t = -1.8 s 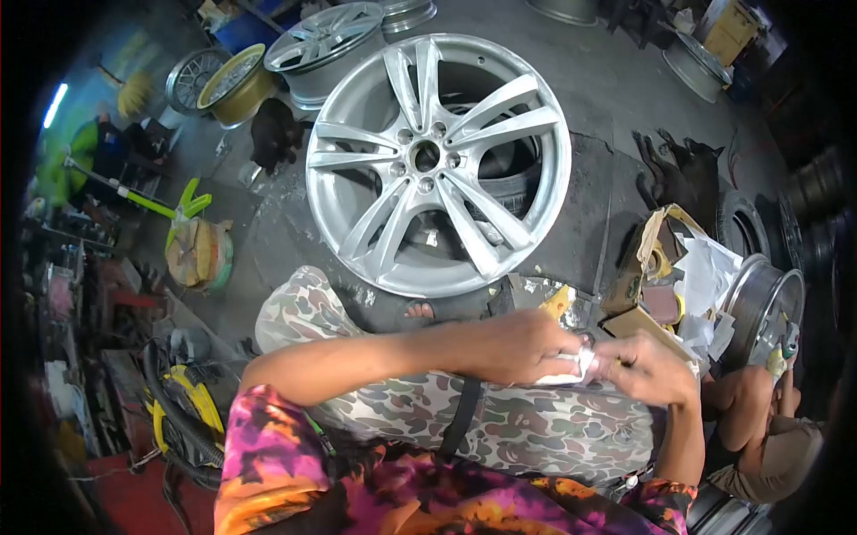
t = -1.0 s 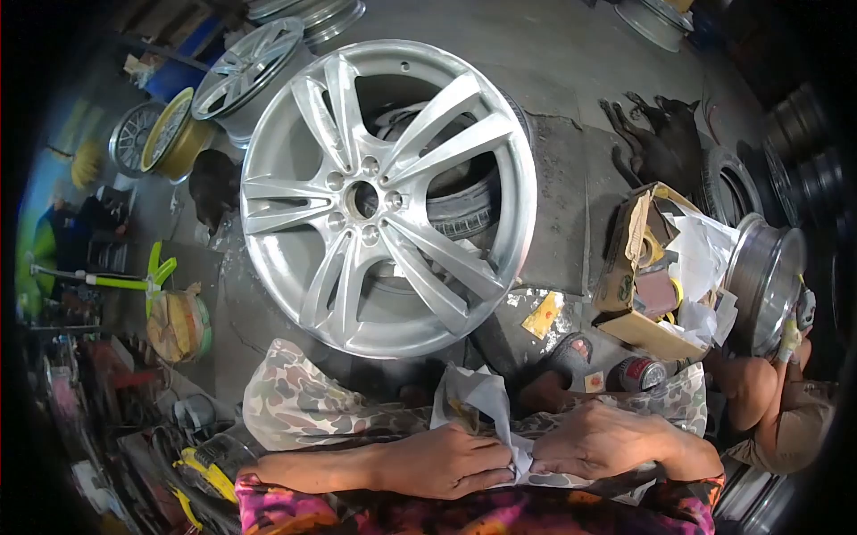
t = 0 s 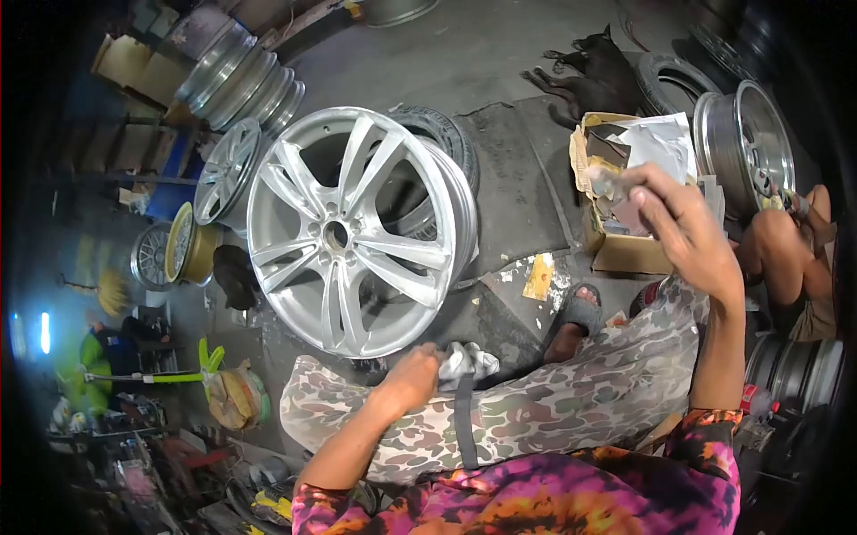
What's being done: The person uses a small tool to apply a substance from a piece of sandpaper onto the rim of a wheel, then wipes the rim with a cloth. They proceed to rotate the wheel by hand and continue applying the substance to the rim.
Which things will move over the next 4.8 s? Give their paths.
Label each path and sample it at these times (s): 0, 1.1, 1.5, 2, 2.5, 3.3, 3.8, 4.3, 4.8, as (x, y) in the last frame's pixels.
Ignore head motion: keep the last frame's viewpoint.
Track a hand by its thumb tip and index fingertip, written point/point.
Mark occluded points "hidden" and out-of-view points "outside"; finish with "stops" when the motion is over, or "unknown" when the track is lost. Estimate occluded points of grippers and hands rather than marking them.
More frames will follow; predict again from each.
white cloth rag: (466, 362) (459, 337) stops
small metal putty knife: (609, 183) hidden hidden (672, 324) (676, 283) (600, 317) (587, 347) (638, 304) (605, 306)
yellow sandpaper piece: (538, 277) (538, 277) (542, 283) (564, 218) (572, 294) (532, 333) (535, 335) (552, 227) (553, 251)
left hand: (429, 373)/(440, 362) (533, 285)/(523, 278) (529, 282)/(526, 282) (554, 208)/(551, 206) (600, 271)/(583, 266) (555, 313)/(542, 303) (555, 315)/(544, 307) (551, 247)/(541, 213) (562, 263)/(559, 235)
right hand: (641, 193)/(633, 192) (658, 367)/(662, 364) (651, 370)/(654, 367) (673, 333)/(673, 330) (700, 297)/(701, 285) (611, 324)/(616, 312) (610, 356)/(610, 342) (652, 325)/(657, 314) (610, 322)/(622, 302)

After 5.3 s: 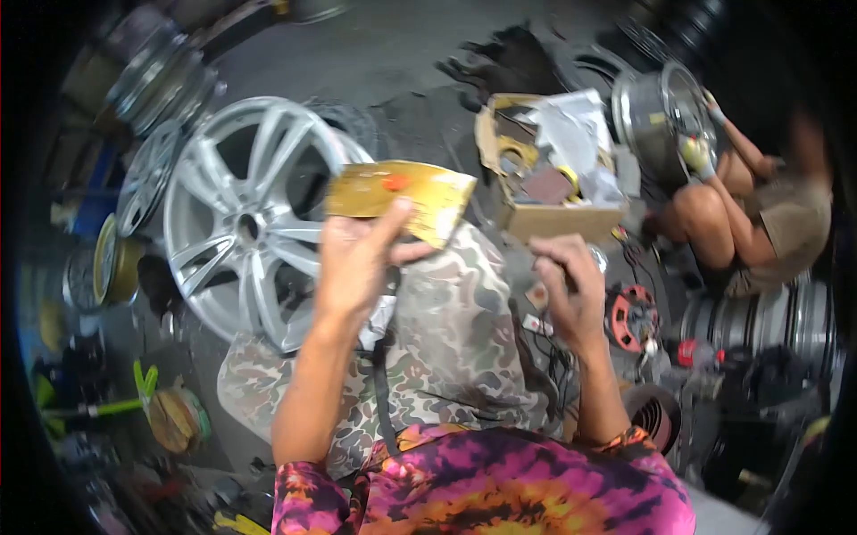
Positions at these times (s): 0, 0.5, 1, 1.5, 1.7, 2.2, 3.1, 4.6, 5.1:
small metal putty knife: (568, 249) (598, 249) hidden hidden hidden (617, 288) (599, 271) (606, 267) (592, 180)
yellow sandpaper piece: (402, 197) (331, 207) (368, 262) (377, 267) (357, 272) (346, 237) (392, 190) (402, 172) (420, 154)
round metal can lid: (599, 259) (588, 256) (586, 258) (591, 285) (592, 296) (595, 325) (595, 325) (595, 325) hidden
left hand: (405, 199)/(403, 180) (337, 213)/(336, 203) (369, 267)/(369, 259) (378, 277)/(380, 260) (357, 284)/(357, 269) (352, 251)/(349, 234) (394, 201)/(387, 185) (406, 181)/(395, 168) (418, 165)/(415, 149)
right hand: (541, 264)/(540, 245) (581, 269)/(606, 253) (584, 273)/(607, 249) (558, 329)/(568, 324) (573, 324)/(574, 328) (622, 295)/(622, 291) (607, 277)/(607, 275) (620, 268)/(618, 267) (617, 196)/(609, 186)

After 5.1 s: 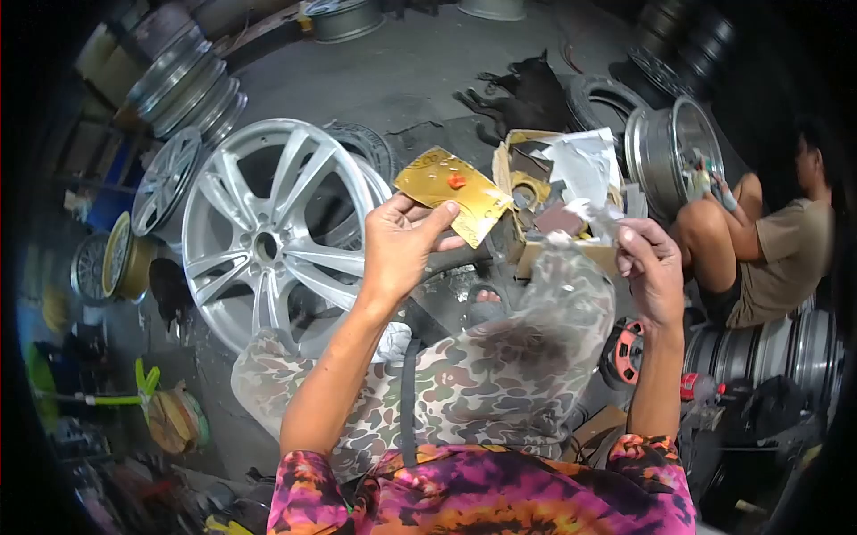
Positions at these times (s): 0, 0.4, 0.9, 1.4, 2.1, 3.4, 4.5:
small metal putty knife: (603, 221) (454, 237) (410, 260) (418, 253) (419, 270) (421, 269) (424, 263)
yellow sandpaper piece: (454, 191) (378, 213) (348, 223) (358, 233) (366, 231) (391, 266) (383, 246)
left hand: (453, 202)/(449, 187) (373, 220)/(378, 200) (343, 228)/(350, 215) (352, 235)/(352, 217) (363, 237)/(365, 220) (379, 272)/(394, 268) (381, 252)/(384, 236)
right hand: (624, 235)/(617, 227) (487, 248)/(486, 235) (438, 276)/(427, 257) (443, 260)/(435, 246) (435, 276)/(429, 267) (450, 275)/(439, 262) (448, 276)/(446, 265)

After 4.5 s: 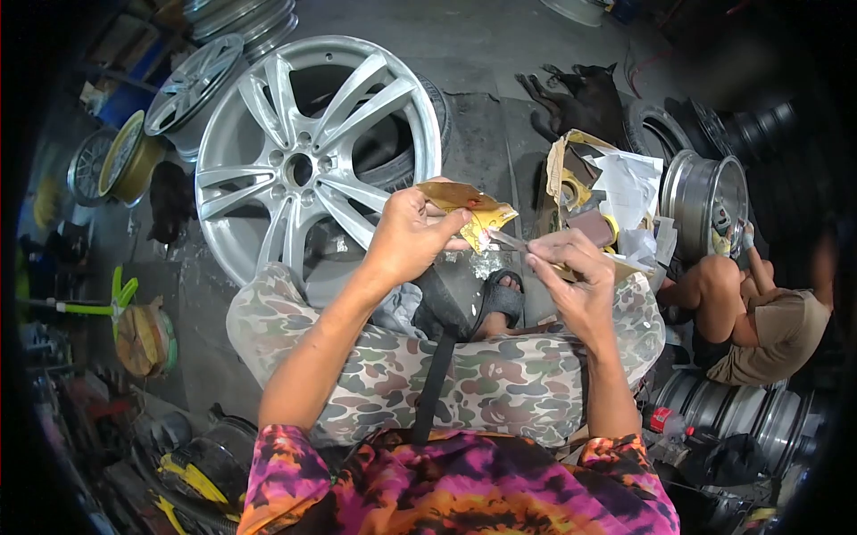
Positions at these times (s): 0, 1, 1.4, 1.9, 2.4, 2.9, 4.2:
yellow sandpaper piece: (469, 209) (467, 203) (472, 203) (468, 190) (454, 182) (467, 194) (460, 188)
left hand: (467, 215)/(469, 198) (468, 209)/(468, 196) (474, 210)/(476, 198) (471, 203)/(478, 195) (458, 195)/(462, 192) (472, 201)/(472, 189) (463, 203)/(471, 200)
right hand: (535, 263)/(536, 251) (534, 265)/(532, 258) (526, 261)/(521, 257) (524, 259)/(527, 237) (531, 261)/(532, 240) (521, 265)/(519, 243) (520, 262)/(523, 243)

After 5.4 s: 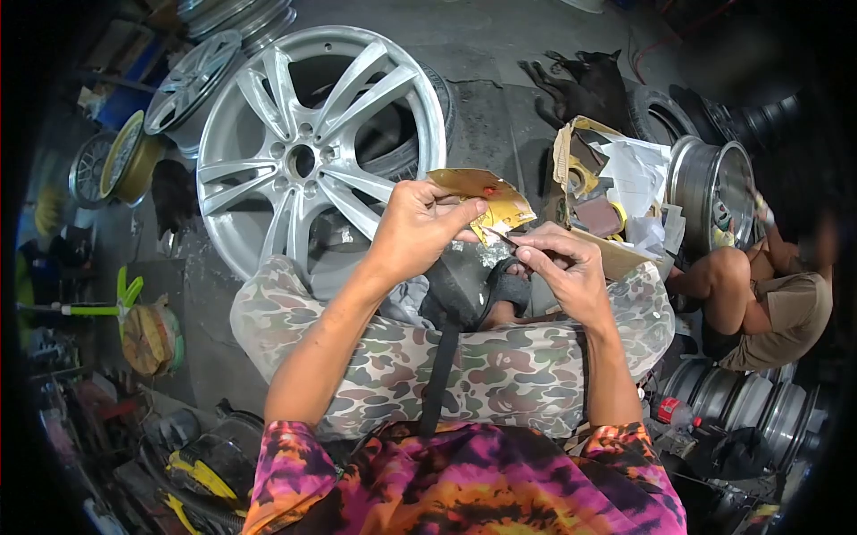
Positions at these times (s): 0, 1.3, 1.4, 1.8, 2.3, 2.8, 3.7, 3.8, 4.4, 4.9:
small metal putty knife: (503, 238) (510, 232) (511, 233) (511, 242) (517, 229) (519, 225) (512, 221) (511, 230) (511, 230) (510, 246)
yellow sandpaper piece: (482, 198) (485, 222) (487, 222) (474, 193) (476, 190) (473, 187) (472, 176) (464, 178) (475, 189) (476, 191)
left hand: (485, 205)/(488, 190) (477, 232)/(484, 232) (477, 233)/(483, 233) (474, 209)/(476, 199) (478, 203)/(479, 188) (477, 199)/(479, 185) (475, 192)/(481, 186) (466, 191)/(473, 187) (476, 194)/(482, 183) (478, 200)/(484, 187)
right hand: (524, 253)/(516, 241) (541, 248)/(534, 229) (543, 250)/(533, 229) (538, 258)/(533, 240) (540, 250)/(536, 232) (546, 244)/(540, 227) (532, 243)/(531, 226) (529, 251)/(528, 235) (536, 251)/(532, 236) (526, 255)/(520, 246)

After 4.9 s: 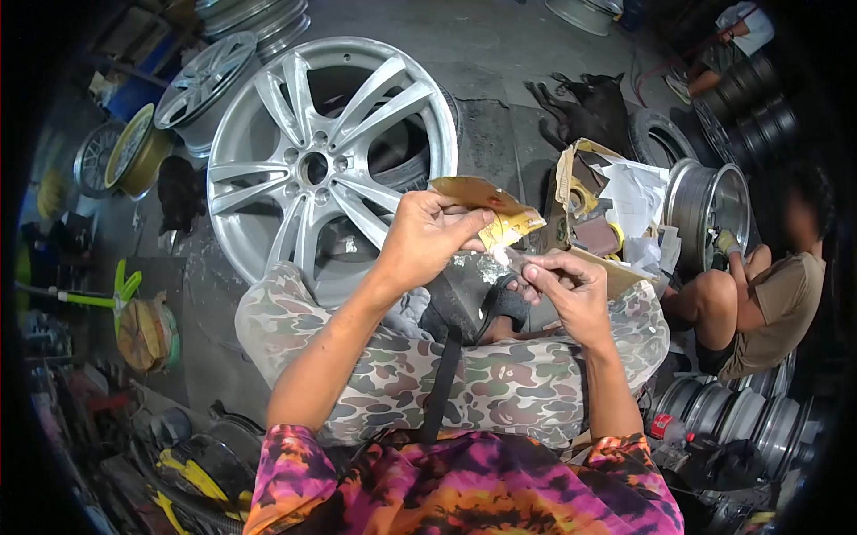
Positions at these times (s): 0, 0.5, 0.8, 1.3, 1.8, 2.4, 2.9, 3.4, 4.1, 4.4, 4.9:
small metal putty knife: (517, 261) (520, 248) (513, 246) (515, 240) (518, 253) (515, 248) (511, 228) (484, 202) (467, 186) (454, 159) (455, 200)
yellow sandpaper piece: (489, 207) (471, 188) (477, 196) (484, 202) (487, 207) (453, 170) (459, 179) (340, 113) (310, 110) (318, 111) (319, 111)
left hand: (491, 215)/(496, 204) (475, 202)/(481, 196) (480, 201)/(484, 190) (485, 208)/(489, 196) (488, 211)/(492, 199) (456, 183)/(466, 179) (460, 191)/(466, 175) (345, 122)/(350, 112) (315, 116)/(320, 111) (325, 118)/(328, 112) (327, 117)/(332, 110)
right hand: (532, 269)/(526, 261) (538, 269)/(538, 253) (535, 267)/(533, 251) (537, 261)/(536, 246) (534, 266)/(528, 255) (538, 272)/(537, 254) (536, 246)/(532, 225) (508, 217)/(505, 205) (485, 194)/(477, 178) (473, 164)/(467, 149) (469, 208)/(462, 190)

